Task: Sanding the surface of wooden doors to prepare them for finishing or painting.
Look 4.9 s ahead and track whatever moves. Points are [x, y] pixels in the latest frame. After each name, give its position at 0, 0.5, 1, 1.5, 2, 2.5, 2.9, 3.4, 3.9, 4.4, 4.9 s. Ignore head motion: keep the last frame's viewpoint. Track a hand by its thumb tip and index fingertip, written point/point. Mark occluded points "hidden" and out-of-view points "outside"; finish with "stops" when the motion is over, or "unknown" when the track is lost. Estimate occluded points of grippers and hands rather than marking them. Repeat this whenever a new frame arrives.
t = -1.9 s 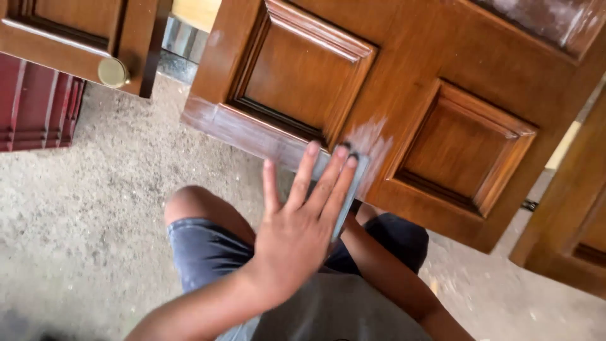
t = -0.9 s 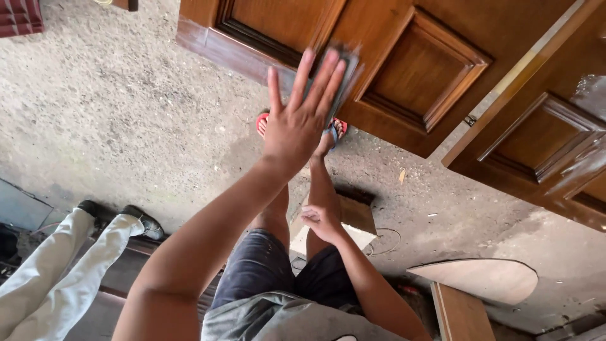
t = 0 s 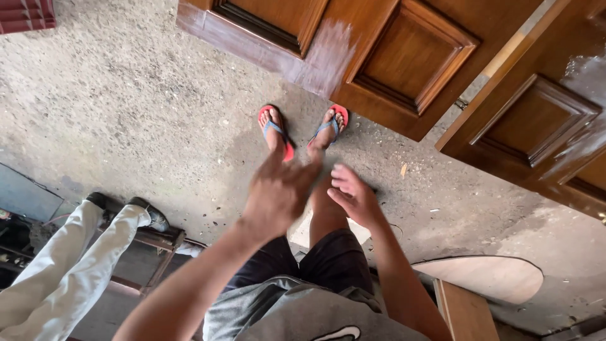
folded grey-blue sandpaper: [313, 178] [421, 134] [335, 78] [321, 96] [329, 68] [334, 64] [332, 76] [322, 85] [324, 80] [324, 73] [324, 86]
left hand: [315, 182]/[324, 174] [308, 123]/[326, 73] [230, 223]/[223, 192] [230, 235]/[210, 197] [227, 217]/[206, 186] [224, 217]/[205, 187] [225, 219]/[206, 190] stops
right hand: [325, 197]/[337, 166] [410, 145]/[418, 143] [324, 110]/[342, 56] [293, 117]/[329, 67] [297, 106]/[328, 49] [297, 97]/[337, 45] [323, 112]/[335, 62] [296, 107]/[327, 58] [289, 107]/[329, 59] [300, 91]/[335, 46] [303, 115]/[327, 68]

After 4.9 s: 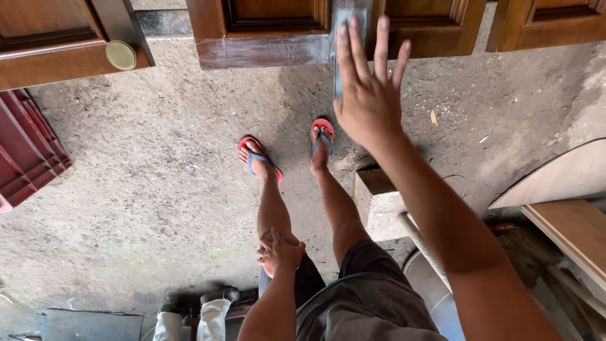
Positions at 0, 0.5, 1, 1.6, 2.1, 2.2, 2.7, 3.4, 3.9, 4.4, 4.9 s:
folded grey-blue sandpaper: [347, 51] [340, 31] [348, 54] [348, 58] [350, 39] [351, 67] [357, 40] [443, 115] [362, 64] [359, 46] [353, 43]
left hand: [302, 244]/[271, 228] [300, 244]/[269, 229] [296, 243]/[266, 227] [295, 242]/[266, 226] [290, 241]/[264, 225] [288, 242]/[262, 225] [279, 236]/[256, 209] [351, 92]/[364, 27] [316, 216]/[288, 189] [316, 239]/[286, 225] [317, 234]/[287, 219]
right hand: [336, 95]/[344, 28] [326, 80]/[344, 3] [324, 97]/[344, 16] [319, 106]/[345, 27] [325, 88]/[351, 10] [325, 106]/[351, 31] [337, 73]/[354, 17] [427, 127]/[432, 122] [363, 89]/[355, 50] [356, 77]/[340, 43] [355, 71]/[334, 47]

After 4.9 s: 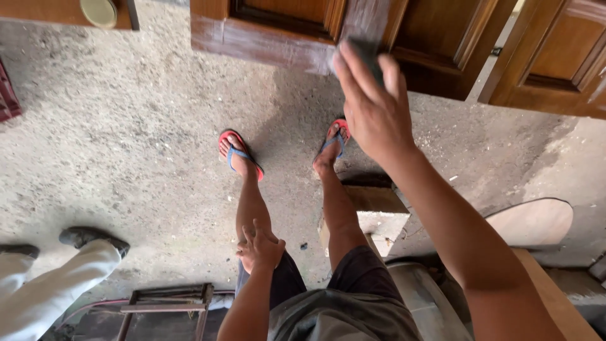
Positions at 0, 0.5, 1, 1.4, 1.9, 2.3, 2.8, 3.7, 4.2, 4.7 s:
folded grey-blue sandpaper: [360, 63] [384, 21] [362, 101] [362, 101] [370, 52] [362, 57] [364, 58] [362, 79] [371, 85] [348, 73]
left hand: [281, 240]/[253, 219] [280, 238]/[253, 217] [281, 238]/[253, 217] [285, 240]/[258, 220] [290, 245]/[265, 227] stops
right hand: [355, 91]/[340, 62] [369, 50]/[353, 24] [363, 114]/[338, 84] [359, 124]/[331, 91] [357, 78]/[345, 50] [360, 88]/[343, 59] [354, 76]/[343, 55] [356, 98]/[341, 74] [370, 106]/[354, 90] [336, 99]/[317, 83]

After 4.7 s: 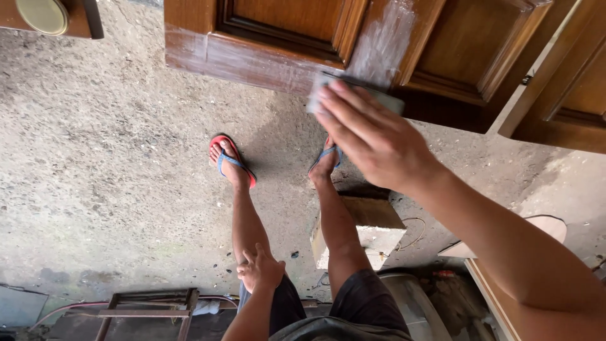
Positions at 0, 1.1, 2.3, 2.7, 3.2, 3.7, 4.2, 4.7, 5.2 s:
folded grey-blue sandpaper: [355, 99] [351, 107] [410, 197] [333, 180] [328, 116] [328, 101] [327, 103] [334, 101] [333, 136]
left hand: [279, 264]/[255, 244] [278, 263]/[254, 245] [337, 140]/[355, 89] [355, 206]/[327, 142] [350, 156]/[345, 98] [356, 155]/[343, 94] [332, 145]/[342, 91] [363, 152]/[344, 93] [360, 168]/[346, 118]
right hand: [339, 125]/[319, 110] [335, 127]/[320, 117] [423, 196]/[420, 187] [342, 187]/[342, 174] [351, 253]/[359, 231] [327, 266]/[336, 239] [326, 263]/[333, 241] [326, 260]/[333, 240] [326, 257]/[333, 238]

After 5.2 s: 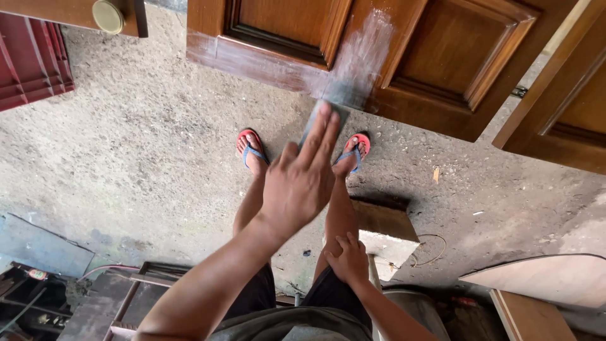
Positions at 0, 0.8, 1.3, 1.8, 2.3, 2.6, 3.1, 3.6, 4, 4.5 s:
folded grey-blue sandpaper: [322, 129] [335, 102] [336, 115] [359, 93] [353, 91] [346, 86] [346, 170] [308, 103] [352, 94] [342, 85]
left hand: [345, 160]/[334, 113] [345, 150]/[340, 92] [324, 139]/[342, 98] [339, 139]/[365, 80] [332, 134]/[353, 75] [319, 124]/[348, 76] [340, 178]/[364, 155] [296, 118]/[321, 96] [356, 159]/[374, 110] [358, 131]/[358, 74]

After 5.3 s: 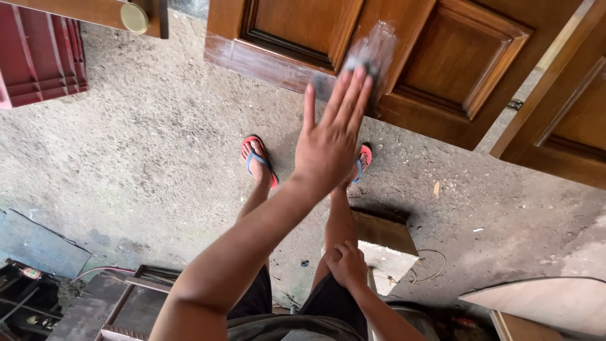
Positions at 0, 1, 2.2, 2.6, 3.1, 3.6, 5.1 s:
folded grey-blue sandpaper: [352, 87] [355, 90] [397, 107] [367, 89] [354, 99] [363, 71] [368, 124]
left hand: [350, 132]/[369, 79] [348, 117]/[376, 73] [312, 178]/[302, 131] [236, 252]/[233, 217] [226, 242]/[222, 206] [230, 258]/[230, 223] [341, 166]/[338, 135]
right hand: [327, 256]/[336, 246] [325, 254]/[333, 246] [397, 143]/[404, 113] [327, 121]/[378, 68] [316, 126]/[367, 70] [321, 120]/[368, 51] [376, 149]/[366, 117]

